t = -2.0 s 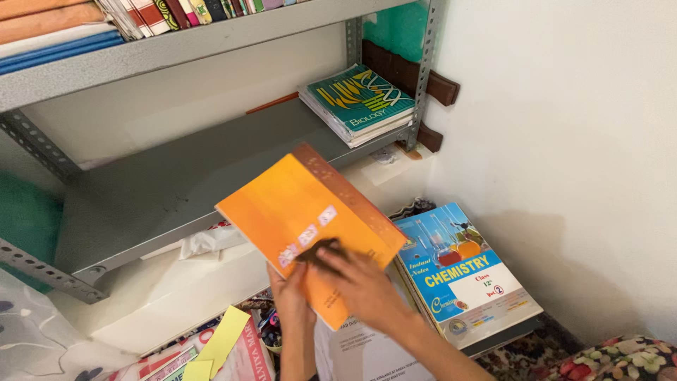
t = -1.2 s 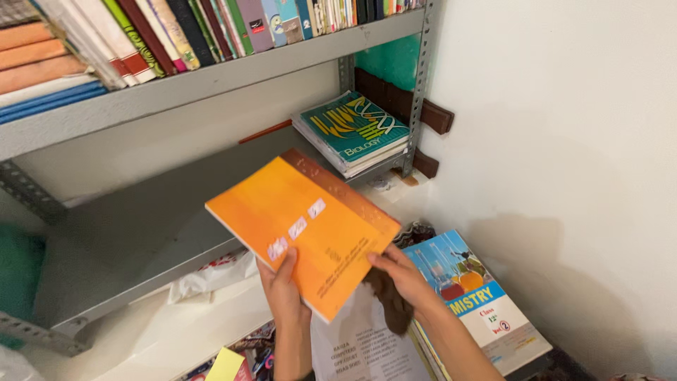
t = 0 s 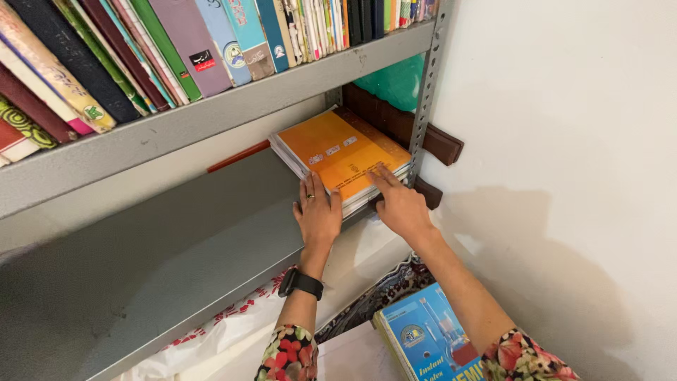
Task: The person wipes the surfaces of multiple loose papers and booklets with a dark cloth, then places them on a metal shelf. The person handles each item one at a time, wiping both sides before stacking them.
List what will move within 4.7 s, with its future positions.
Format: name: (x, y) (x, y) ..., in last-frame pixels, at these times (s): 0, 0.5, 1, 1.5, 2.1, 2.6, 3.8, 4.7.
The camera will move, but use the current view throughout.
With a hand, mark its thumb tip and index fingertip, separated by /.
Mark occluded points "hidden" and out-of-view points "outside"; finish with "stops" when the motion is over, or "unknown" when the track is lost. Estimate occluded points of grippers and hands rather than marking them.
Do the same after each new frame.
dark brown cloth: (378, 201) (380, 238) (357, 376) (359, 377) (360, 374) (355, 363) outside outside
stained white paper booklet: (354, 358) (354, 358) (354, 358) (354, 358) outside outside (245, 342) (389, 374)
left hand: (336, 190)/(312, 172) (352, 260)/(333, 230) outside outside outside outside/(296, 379) outside outside
right hand: (384, 203)/(371, 171) (386, 244)/(382, 213) outside/(348, 369) outside outside/(363, 375) outside/(350, 368) outside (459, 367)/(440, 331)

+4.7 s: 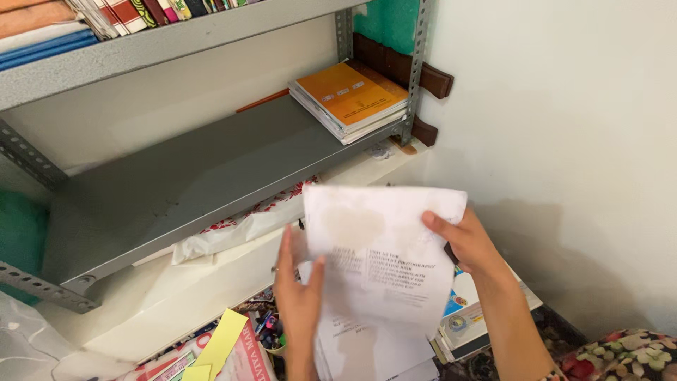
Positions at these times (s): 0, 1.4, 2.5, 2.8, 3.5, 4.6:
dark brown cloth: (452, 252) (371, 203) (312, 269) (350, 237) (451, 244) (386, 227)
stained white paper booklet: (381, 254) (411, 279) (287, 213) (305, 226) (376, 258) (366, 219)
left hand: (330, 262)/(297, 233) (372, 291)/(376, 275) (285, 255)/(271, 240) (297, 259)/(288, 244) (341, 271)/(337, 253) (358, 272)/(349, 242)
right hand: (427, 218)/(418, 206) (373, 238)/(370, 205) (335, 301)/(316, 289) (373, 263)/(355, 250) (446, 198)/(417, 199) (396, 235)/(398, 207)

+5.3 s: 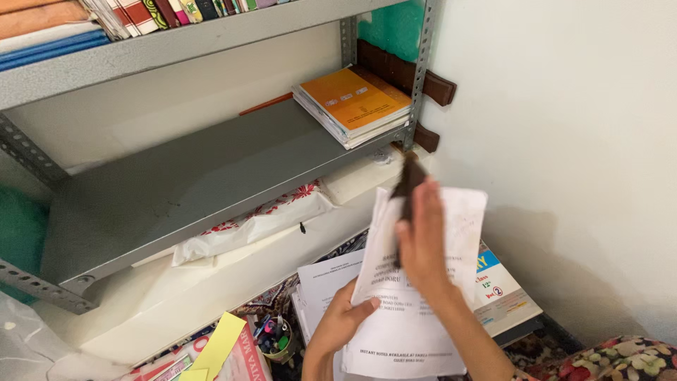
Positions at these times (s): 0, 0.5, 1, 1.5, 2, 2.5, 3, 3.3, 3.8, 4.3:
dark brown cloth: (407, 190) (431, 197) (405, 192) (335, 220) (362, 240) (447, 235) (454, 282) (433, 261) (394, 223) (442, 221)
stained white paper booklet: (418, 284) (393, 285) (368, 266) (282, 223) (321, 238) (357, 243) (376, 245) (390, 206) (343, 213) (410, 275)
left hand: (377, 302)/(381, 278) (362, 301)/(364, 274) (341, 289)/(338, 266) (292, 267)/(272, 250) (313, 268)/(302, 253) (327, 273)/(321, 253) (346, 274)/(297, 233) (401, 289)/(379, 243) (345, 269)/(343, 256) (369, 302)/(374, 283)
right hand: (398, 223)/(410, 190) (451, 206)/(445, 184) (400, 229)/(391, 199) (359, 270)/(340, 251) (376, 261)/(376, 259) (440, 207)/(415, 200) (411, 232)/(404, 220) (401, 229)/(394, 221) (402, 233)/(399, 206) (436, 207)/(447, 171)

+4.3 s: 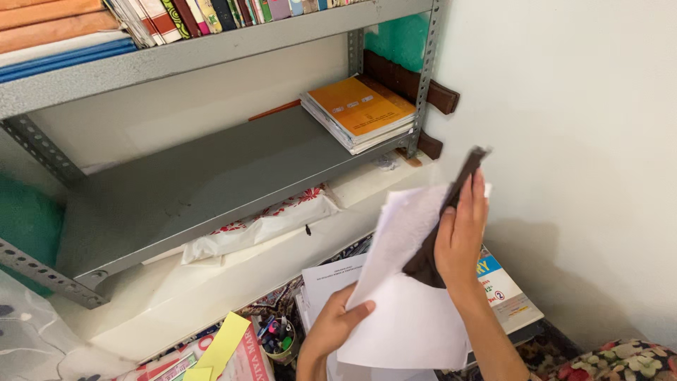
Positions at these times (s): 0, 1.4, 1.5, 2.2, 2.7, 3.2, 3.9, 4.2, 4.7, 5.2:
dark brown cloth: (442, 228) (400, 255) (364, 276) (351, 252) (415, 238) (360, 220) (379, 201) (364, 190) (336, 223) (352, 223)
stained white paper booklet: (410, 280) (379, 253) (363, 234) (303, 227) (322, 238) (370, 259) (382, 253) (391, 253) (378, 257) (387, 250)
left hand: (370, 306)/(375, 288) (351, 288)/(348, 266) (344, 280)/(342, 262) (303, 269)/(292, 253) (311, 273)/(302, 255) (349, 283)/(345, 263) (359, 280)/(353, 254) (360, 284)/(355, 257) (351, 284)/(347, 259) (353, 285)/(354, 263)
right hand: (437, 213)/(448, 179) (413, 241)/(410, 203) (374, 266)/(360, 234) (370, 271)/(355, 264) (438, 225)/(418, 219) (383, 260)/(383, 253) (383, 189)/(388, 161) (385, 181)/(370, 160) (362, 222)/(341, 202) (360, 214)/(360, 171)

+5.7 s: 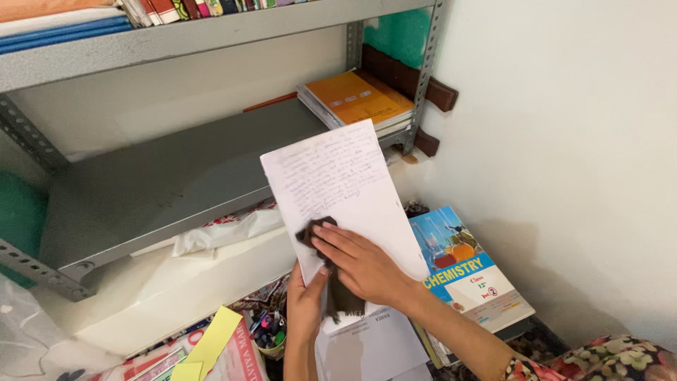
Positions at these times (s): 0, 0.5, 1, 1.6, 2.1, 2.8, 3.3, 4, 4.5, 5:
dark brown cloth: (328, 254) (328, 276) (422, 223) (438, 229) (423, 211) (363, 214) (384, 225) (375, 234) (328, 251) (422, 269)
stained white paper booklet: (344, 212) (273, 211) (374, 250) (407, 217) (364, 233) (386, 243) (390, 250) (360, 242) (282, 222) (343, 239)
left hand: (325, 268)/(318, 247) (285, 266)/(271, 251) (333, 285)/(334, 264) (399, 279)/(359, 241) (346, 272)/(335, 248) (353, 273)/(356, 261) (353, 273)/(355, 260) (331, 270)/(335, 261) (287, 269)/(278, 255) (323, 268)/(321, 253)
right hand: (356, 255)/(331, 225) (349, 282)/(325, 263) (438, 195)/(426, 187) (445, 197)/(443, 185) (431, 208)/(430, 189) (368, 175)/(359, 149) (386, 186)/(384, 162) (369, 211)/(366, 177) (347, 286)/(331, 259) (419, 217)/(404, 212)

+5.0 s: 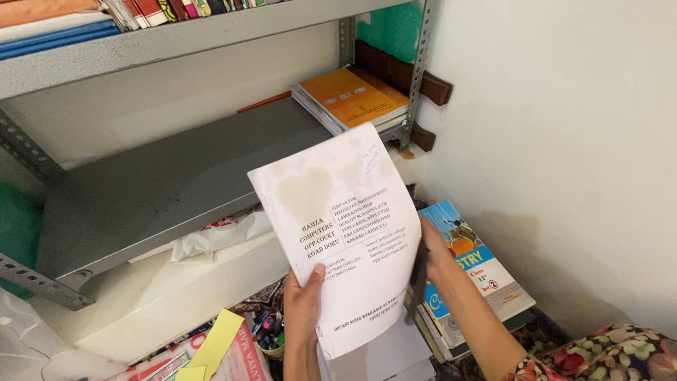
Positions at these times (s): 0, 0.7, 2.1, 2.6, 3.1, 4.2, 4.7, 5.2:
dark brown cloth: (419, 265) (440, 285) (401, 157) (397, 177) (375, 277) (337, 287) (345, 278) (359, 220)
stained white paper booklet: (338, 238) (325, 229) (349, 94) stops
white printed paper sheets: (381, 355) (381, 355) (381, 355) (381, 355) (381, 355) (381, 355) (349, 286) (386, 247)
left hand: (320, 268)/(318, 253) (299, 259)/(294, 247) (334, 131)/(324, 115) (338, 136)/(325, 119) (324, 278)/(315, 262) (319, 313)/(304, 304) (327, 305)/(322, 290) (325, 296)/(328, 280)
right hand: (413, 213)/(399, 208) (396, 243)/(389, 241) (388, 120)/(387, 125) (381, 143)/(380, 148) (350, 247)/(351, 241) (347, 305)/(344, 285) (355, 298)/(356, 279) (348, 250)/(357, 221)

